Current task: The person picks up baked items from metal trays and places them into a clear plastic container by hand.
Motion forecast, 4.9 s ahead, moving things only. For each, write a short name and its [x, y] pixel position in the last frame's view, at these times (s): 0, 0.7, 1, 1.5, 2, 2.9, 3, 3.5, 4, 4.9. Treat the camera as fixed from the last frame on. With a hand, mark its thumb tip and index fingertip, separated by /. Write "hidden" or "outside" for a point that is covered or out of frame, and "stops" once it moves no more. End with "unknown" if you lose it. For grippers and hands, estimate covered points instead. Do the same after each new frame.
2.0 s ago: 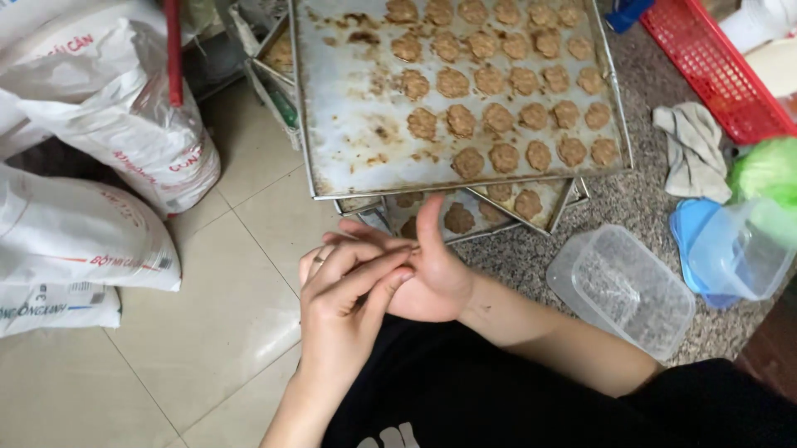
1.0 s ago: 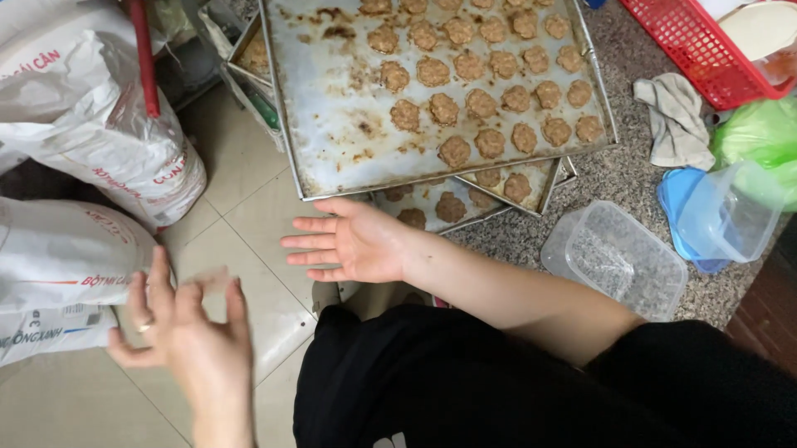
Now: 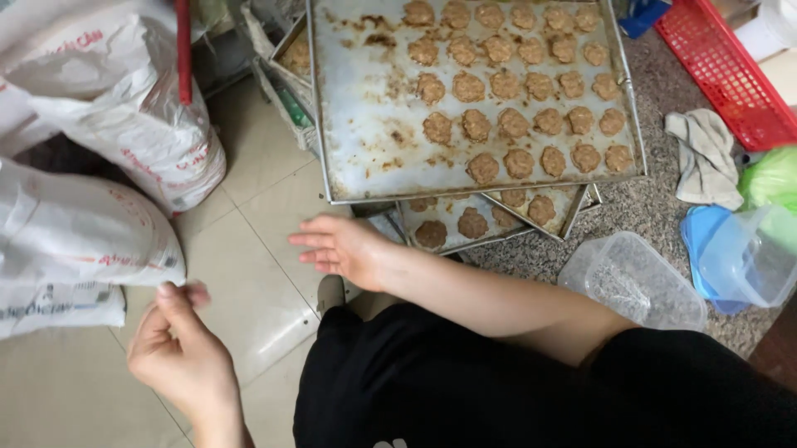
grey-white cloth: [705, 157] [705, 157] [705, 157] [705, 157] [684, 177] [713, 192] [717, 169] [654, 169] stops
brown flower-shaped cookie: [482, 168] [482, 168] [482, 168] [482, 168] [482, 168] [482, 168] [482, 168] [482, 168] [492, 174] [540, 199]
brown flower-shaped cookie: [437, 128] [437, 128] [437, 128] [437, 128] [437, 128] [437, 128] [437, 128] [437, 128] [437, 128] [435, 145]
left hand: [164, 287]/[204, 299] [339, 198]/[332, 137] [420, 172]/[422, 158] [575, 185]/[586, 164] [721, 196]/[724, 174] [782, 153]/[770, 147] [759, 128]/[742, 114] [666, 172]/[672, 169] [424, 167]/[427, 160] [435, 166]/[433, 153]
right hand: [312, 226]/[298, 231] [481, 246]/[486, 236] [519, 242]/[524, 228] [684, 181]/[702, 169] [688, 178]/[699, 176] [738, 174]/[730, 171] [784, 158]/[721, 151] [693, 183]/[695, 179] [489, 182]/[493, 169] [529, 206]/[541, 202]

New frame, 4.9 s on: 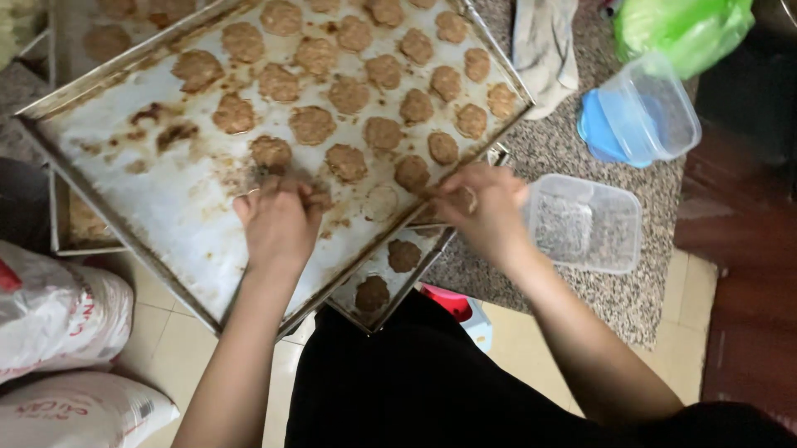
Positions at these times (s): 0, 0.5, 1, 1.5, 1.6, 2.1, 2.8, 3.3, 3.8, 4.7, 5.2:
brown flower-shaped cookie: [443, 199] [536, 208] [494, 206] [525, 200] [525, 200] hidden hidden hidden hidden hidden hidden
brown flower-shaped cookie: [303, 197] [392, 231] [526, 245] [539, 221] [530, 216] [521, 204] [515, 193] stops
brown flower-shaped cookie: [411, 173] [411, 173] [411, 173] [411, 173] [411, 173] [411, 173] [401, 174] [553, 198] [546, 210] [527, 228] [535, 219]
brown flower-shaped cookie: [442, 147] [442, 147] [442, 147] [442, 147] [442, 147] [442, 147] [442, 147] [442, 147] [408, 152] [490, 198] [529, 223]
left hand: [320, 211]/[308, 198] [401, 236]/[395, 223] [509, 264]/[493, 256] [528, 234]/[505, 222] [520, 230]/[497, 208] [367, 216]/[356, 204] [380, 199]/[358, 181] [495, 220]/[479, 204] [406, 163]/[390, 138] [491, 212]/[473, 205] [528, 235]/[510, 228]
right hand: [437, 209]/[447, 197] [549, 217]/[545, 214] [517, 215]/[512, 202] [542, 231]/[529, 234] [535, 222]/[524, 223] [516, 219]/[529, 222] [535, 223]/[536, 213] [507, 220]/[501, 207] [525, 216]/[522, 220] [502, 228]/[502, 239] [506, 239]/[508, 244]

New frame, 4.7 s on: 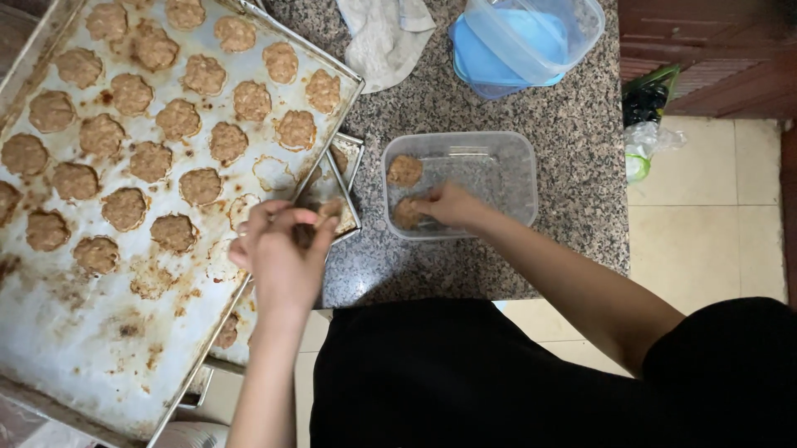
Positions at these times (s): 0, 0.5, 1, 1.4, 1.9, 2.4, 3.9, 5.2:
brown flower-shaped cookie: [329, 210] [394, 213] [402, 194] [401, 201] [403, 196] [379, 193] stops
brown flower-shaped cookie: [323, 91] [323, 91] [323, 91] [323, 91] [323, 91] [323, 91] hidden [320, 150]
brown flower-shaped cookie: [199, 185] [199, 185] [199, 185] [199, 185] [199, 185] [199, 185] [206, 188] [314, 145]
left hand: [338, 222]/[319, 221] [398, 226]/[381, 224] [403, 206]/[391, 201] [380, 184]/[372, 171] [298, 143]/[278, 137] [296, 138]/[278, 132] [183, 235]/[159, 228] [201, 255]/[174, 238]
right hand: [411, 206]/[424, 213] [416, 218]/[427, 219] [424, 206]/[412, 193] [409, 204]/[412, 199] [407, 213]/[426, 201] [401, 168]/[412, 159] [207, 197]/[199, 165] [308, 160]/[320, 139]

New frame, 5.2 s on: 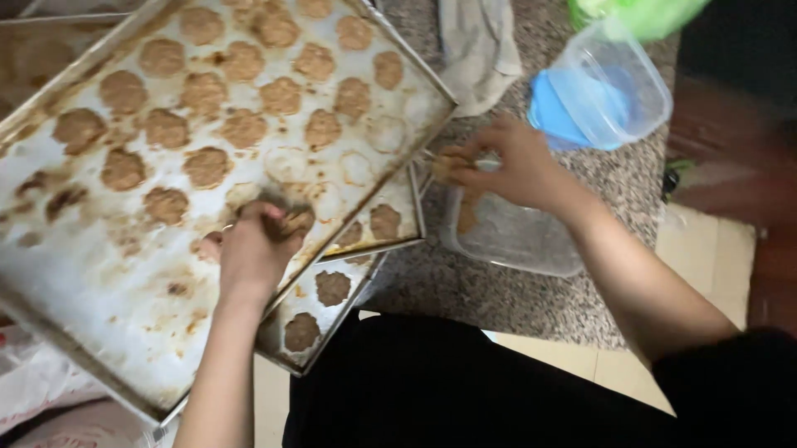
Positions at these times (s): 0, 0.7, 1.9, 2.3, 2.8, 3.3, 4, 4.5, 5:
brown flower-shaped cookie: [451, 167] [464, 238] [452, 248] stops
brown flower-shaped cookie: [294, 223] [372, 213] hidden [457, 211] hidden hidden hidden hidden hidden
brown flower-shaped cookie: [451, 162] [466, 233] [453, 243] stops
brown flower-shaped cookie: [166, 205] [166, 205] [166, 205] [166, 205] [166, 205] [166, 205] [171, 191] [173, 182] [177, 194]
left hand: [306, 241]/[282, 219] [386, 230]/[372, 207] [481, 203]/[483, 188] [469, 202]/[464, 165] [327, 135]/[297, 123] [328, 153]/[316, 145] [172, 189]/[158, 188] [180, 184]/[165, 187] [176, 191]/[139, 200]
right hand: [454, 175]/[463, 158] [484, 248]/[471, 241] [489, 235]/[486, 226] [474, 221]/[473, 222] [461, 183]/[458, 164] [346, 108]/[354, 79] [382, 71]/[398, 46] [380, 71]/[415, 59] [373, 91]/[391, 63]

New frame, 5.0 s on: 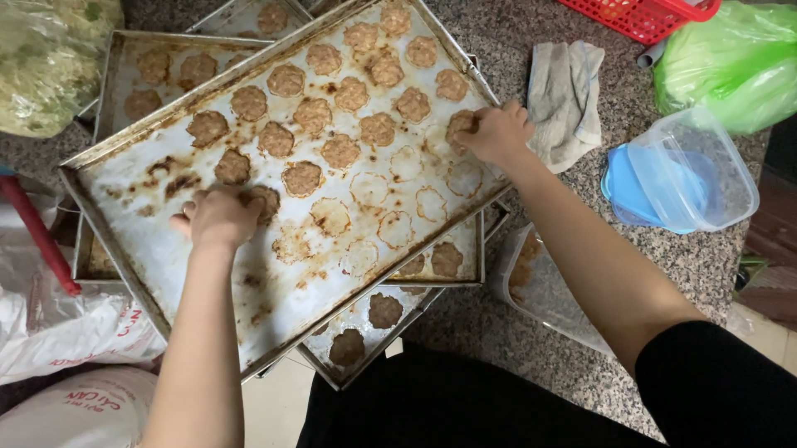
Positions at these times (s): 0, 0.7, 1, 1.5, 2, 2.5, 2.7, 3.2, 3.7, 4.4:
brown flower-shaped cookie: hidden [295, 214] [457, 249] [499, 289] [512, 287] [551, 271] [544, 280] [531, 287] [524, 282] [536, 259]
brown flower-shaped cookie: hidden [557, 197] [539, 258] [534, 253] [523, 247] hidden hidden hidden hidden hidden
brown flower-shaped cookie: [462, 128] [558, 194] [539, 256] [534, 251] [512, 250] stops
brown flower-shaped cookie: [261, 203] [298, 211] [463, 247] [505, 288] [520, 286] [559, 270] [548, 279] [534, 285] [527, 282] [539, 258]
left hand: [263, 202]/[228, 202] [305, 227]/[281, 220] [479, 269]/[448, 246] [515, 307]/[484, 289] [529, 303]/[497, 281] [556, 280]/[529, 269] [541, 270]/[518, 253] [501, 280]/[486, 258] [499, 287]/[486, 266] [494, 271]/[482, 249]
right hand: [455, 140]/[476, 117] [563, 203]/[559, 210] [546, 261]/[553, 268] [527, 271]/[545, 255] [524, 260]/[532, 245] [568, 293]/[562, 288] [558, 294]/[549, 291] [538, 300]/[545, 300] [532, 284]/[538, 294] [550, 268]/[550, 261]

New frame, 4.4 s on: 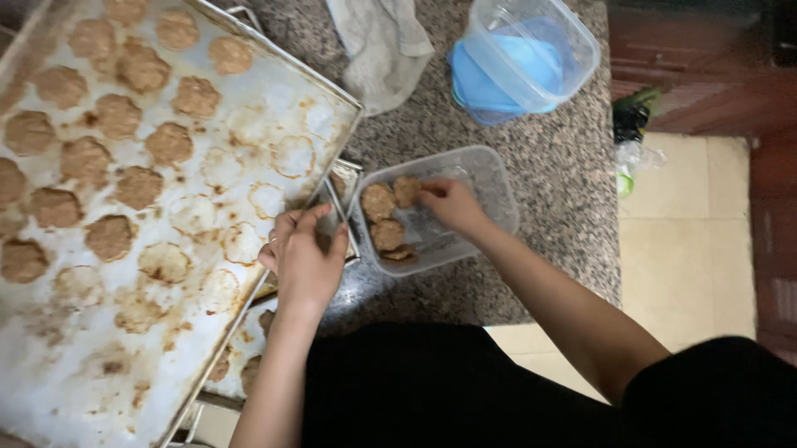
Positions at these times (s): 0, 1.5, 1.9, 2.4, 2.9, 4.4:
brown flower-shaped cookie: [110, 236] [110, 226] [128, 221] [163, 235] [367, 226] [412, 216]
brown flower-shaped cookie: [138, 187] hidden hidden [387, 170] [400, 189] [399, 187]
brown flower-shaped cookie: [168, 143] [173, 131] [182, 144] [389, 167] [400, 187] [399, 186]
left hand: [347, 228]/[331, 210] [120, 217]/[101, 223] [152, 233]/[123, 226] [178, 253]/[148, 243] [382, 240]/[356, 229] [344, 232]/[329, 215]
right hand: [419, 196]/[423, 188] [168, 151]/[186, 124] [177, 167]/[196, 159] [398, 169]/[409, 175] [400, 194]/[422, 187] [424, 220]/[431, 227]

